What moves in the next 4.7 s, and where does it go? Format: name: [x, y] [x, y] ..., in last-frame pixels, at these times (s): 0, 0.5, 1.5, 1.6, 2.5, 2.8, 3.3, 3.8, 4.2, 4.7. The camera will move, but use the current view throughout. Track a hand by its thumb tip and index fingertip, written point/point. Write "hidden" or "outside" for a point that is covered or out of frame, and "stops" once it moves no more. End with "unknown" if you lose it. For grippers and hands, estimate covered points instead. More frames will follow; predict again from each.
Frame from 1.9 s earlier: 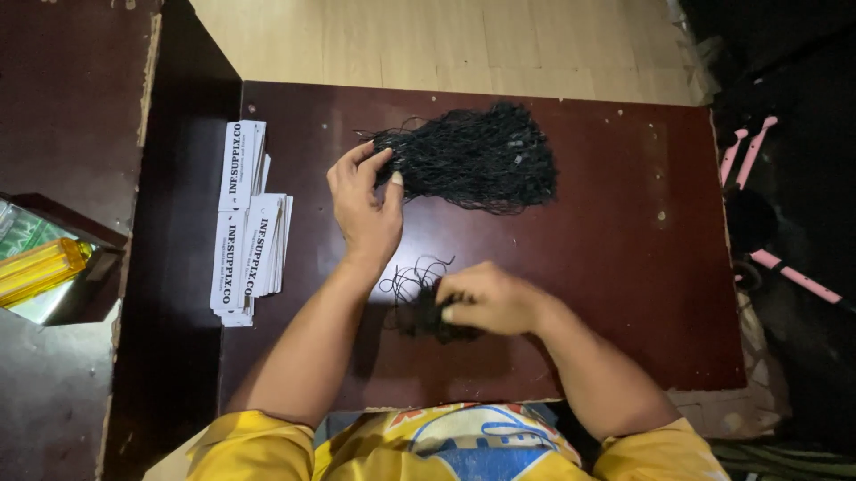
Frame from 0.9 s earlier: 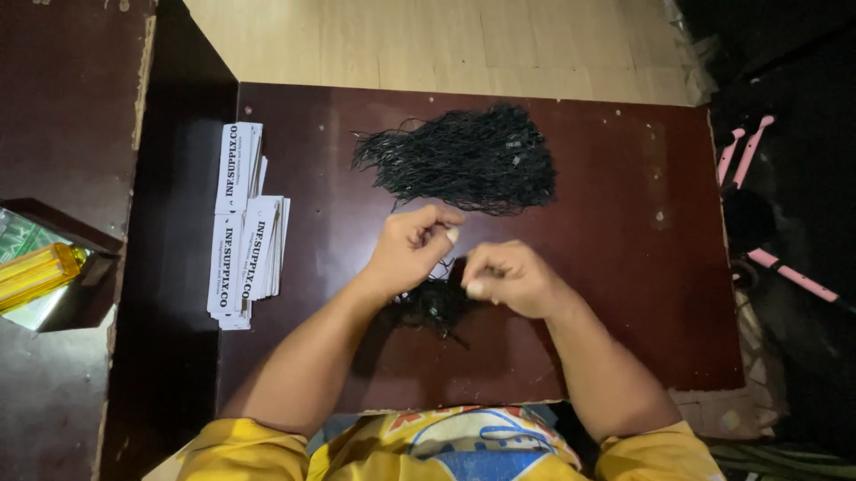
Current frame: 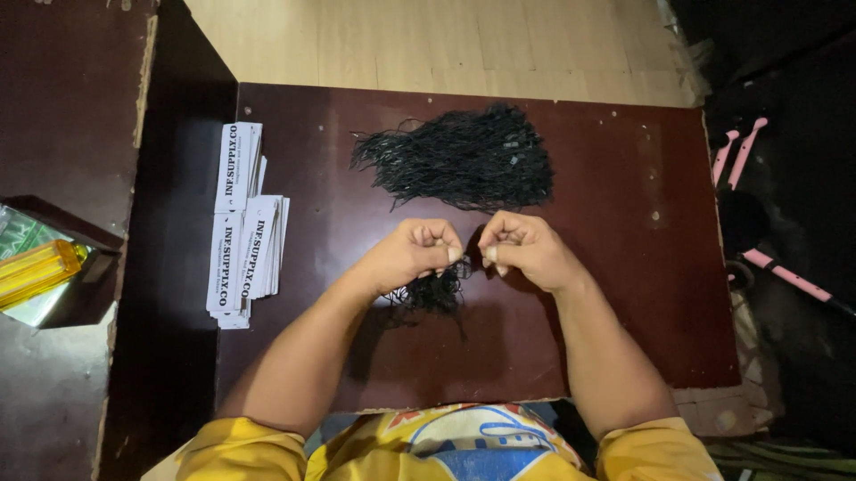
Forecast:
single black string: [472, 250] [467, 243] [466, 241] [473, 246] [488, 235] [483, 231] [500, 225] [502, 224] [498, 216] [489, 199]
left hand: [461, 255]/[461, 254] [458, 243]/[458, 247] [458, 229]/[456, 203] [471, 248]/[466, 216] [472, 271]/[471, 269] [466, 266]/[462, 268] [463, 275]/[462, 273] [463, 276]/[465, 274] [453, 254]/[458, 254] [423, 198]/[428, 198]
right hand: [487, 255]/[484, 245] [477, 257]/[470, 248] [473, 244]/[475, 240] [470, 245]/[471, 245] [510, 205]/[508, 204] [509, 206]/[510, 207] [550, 188]/[553, 188] [557, 183]/[562, 182] [564, 179]/[568, 176] [570, 176]/[576, 170]

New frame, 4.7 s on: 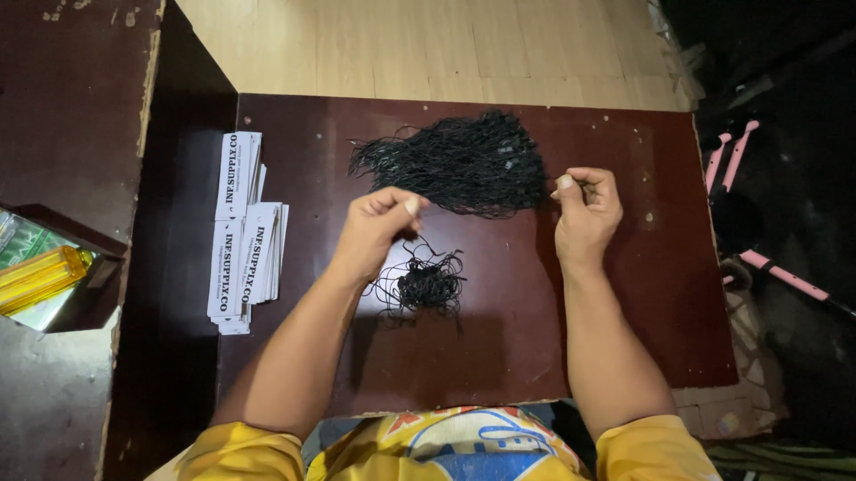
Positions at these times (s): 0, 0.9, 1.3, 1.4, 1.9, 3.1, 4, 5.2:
single black string: [486, 203] [458, 184] hidden hidden hidden hidden hidden hidden
left hand: [421, 203]/[425, 202] [392, 187]/[385, 181] [425, 205]/[420, 206] [452, 255]/[434, 246] [434, 255]/[445, 250] [445, 243]/[431, 243] [455, 254]/[453, 257] [466, 264]/[459, 245]
right hand: [564, 179]/[570, 173] [527, 179]/[528, 175] [534, 179]/[532, 172] [533, 179]/[532, 172] [503, 204]/[500, 200] [467, 262]/[471, 261] [472, 245]/[460, 235] [466, 243]/[466, 232]

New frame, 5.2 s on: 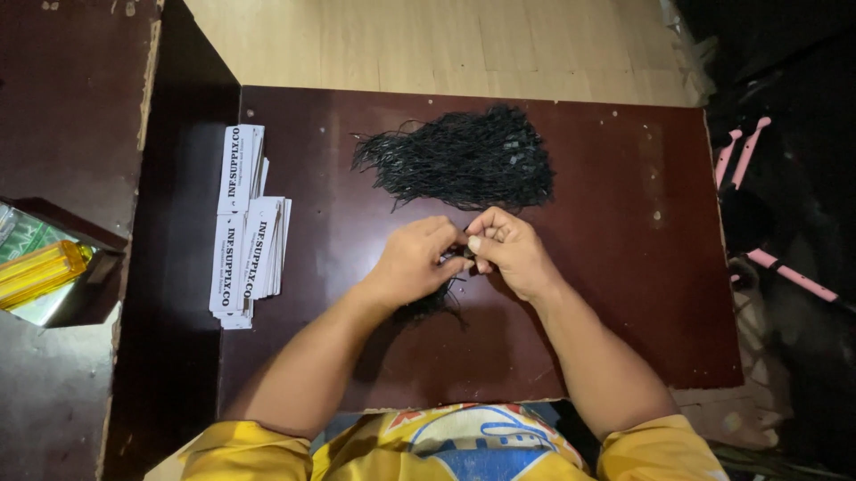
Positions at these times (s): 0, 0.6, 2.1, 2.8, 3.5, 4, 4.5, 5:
single black string: [465, 249] [462, 246] [519, 216] [478, 197] [469, 193] [466, 187] [465, 185] hidden
left hand: [469, 263]/[463, 244] [465, 240]/[455, 245] [460, 253]/[460, 259] [406, 192]/[408, 194] [393, 180]/[398, 187] [394, 183]/[394, 184] [389, 181]/[390, 181] [389, 174]/[384, 177]
right hand: [470, 241]/[470, 230] [471, 250]/[468, 244] [597, 175]/[605, 176] [560, 180]/[565, 181] [547, 184]/[550, 184] [541, 185]/[541, 183] [543, 185]/[542, 183] [532, 188]/[532, 166]

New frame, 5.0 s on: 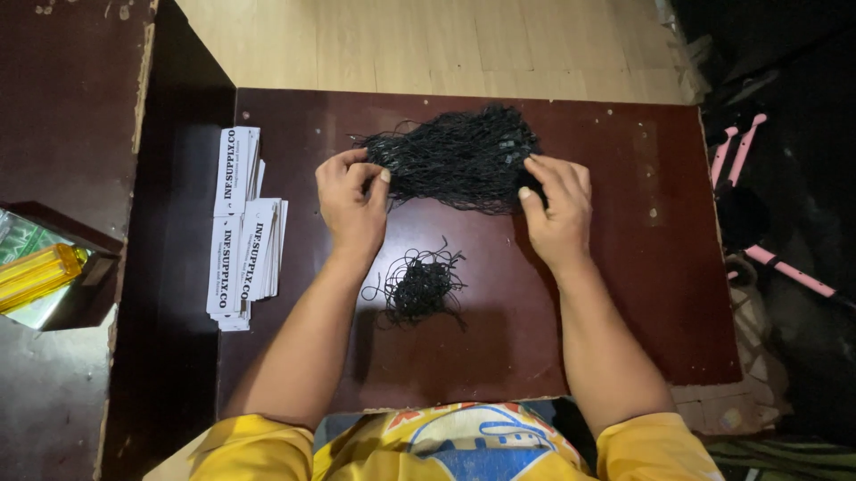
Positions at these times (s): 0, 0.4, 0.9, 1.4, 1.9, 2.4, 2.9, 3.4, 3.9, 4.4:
single black string: hidden hidden hidden hidden [464, 248] [461, 248] [464, 240] [484, 239] [469, 243] [492, 212]
left hand: [383, 173]/[379, 175] [389, 177]/[388, 168] [448, 235]/[445, 226] [461, 258]/[464, 251] [452, 250]/[463, 242] [456, 251]/[466, 240] [450, 244]/[456, 231] [461, 273]/[466, 271] [472, 263]/[475, 232] [446, 231]/[450, 234]
right hand: [526, 185]/[526, 162] [477, 227]/[471, 220] [440, 280]/[454, 277] [468, 238]/[466, 234] [473, 256]/[470, 246] [462, 261]/[457, 244] [471, 249]/[470, 238] [512, 215]/[521, 222] [473, 237]/[465, 232] [551, 183]/[548, 179]

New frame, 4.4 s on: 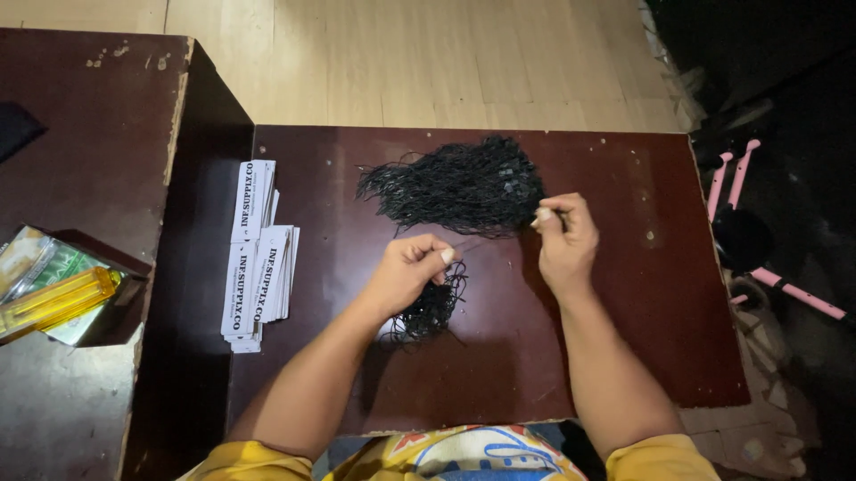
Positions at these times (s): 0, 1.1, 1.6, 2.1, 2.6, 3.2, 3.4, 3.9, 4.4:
single black string: [492, 237] [465, 210] [461, 209] [460, 208] [460, 213] hidden hidden hidden hidden
left hand: [448, 255]/[452, 258] [387, 202]/[391, 208] [382, 199]/[385, 198] [376, 201]/[381, 193] [379, 201]/[384, 197] [420, 228]/[405, 186] [425, 236]/[408, 189] [440, 252]/[442, 245] [436, 256]/[442, 250]
right hand: [547, 209]/[544, 205] [542, 210]/[545, 201] [539, 210]/[537, 207] [538, 216]/[542, 205] [535, 215]/[538, 208] [513, 220]/[528, 180] [509, 224]/[527, 182] [466, 266]/[465, 257] [447, 299]/[449, 291]

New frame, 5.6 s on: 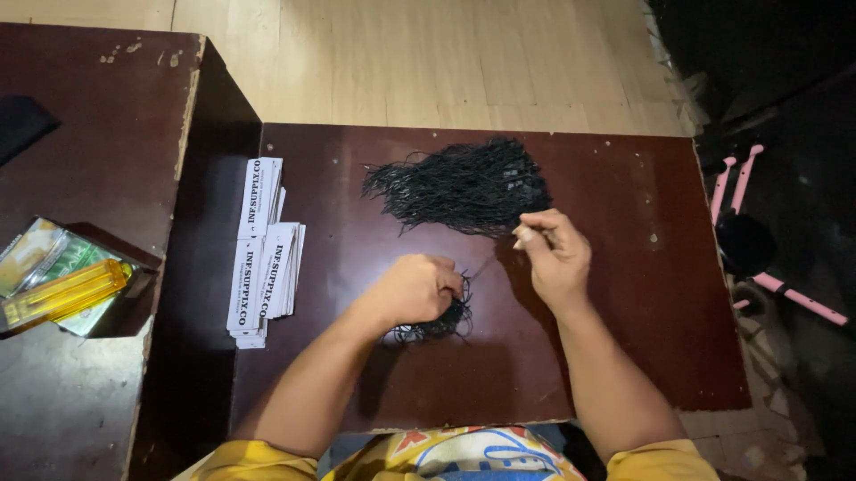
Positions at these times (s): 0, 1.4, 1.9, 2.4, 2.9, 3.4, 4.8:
tangled clump of black strings: [435, 318] [445, 317] [444, 313] [444, 305] [441, 309] [445, 301] [443, 315]
single black string: [492, 259] [511, 245] [516, 242] [503, 239] [500, 241] [504, 238] [520, 249]
left hand: [451, 294]/[452, 299] [466, 280]/[472, 279] [465, 291]/[472, 280] [453, 286]/[463, 265] [453, 290]/[461, 274] [448, 263]/[443, 261] [458, 301]/[466, 287]
right hand: [522, 228]/[523, 220] [576, 204]/[576, 206] [581, 201]/[584, 199] [566, 205]/[568, 201] [558, 206]/[560, 203] [572, 204]/[573, 200] [598, 202]/[599, 193]

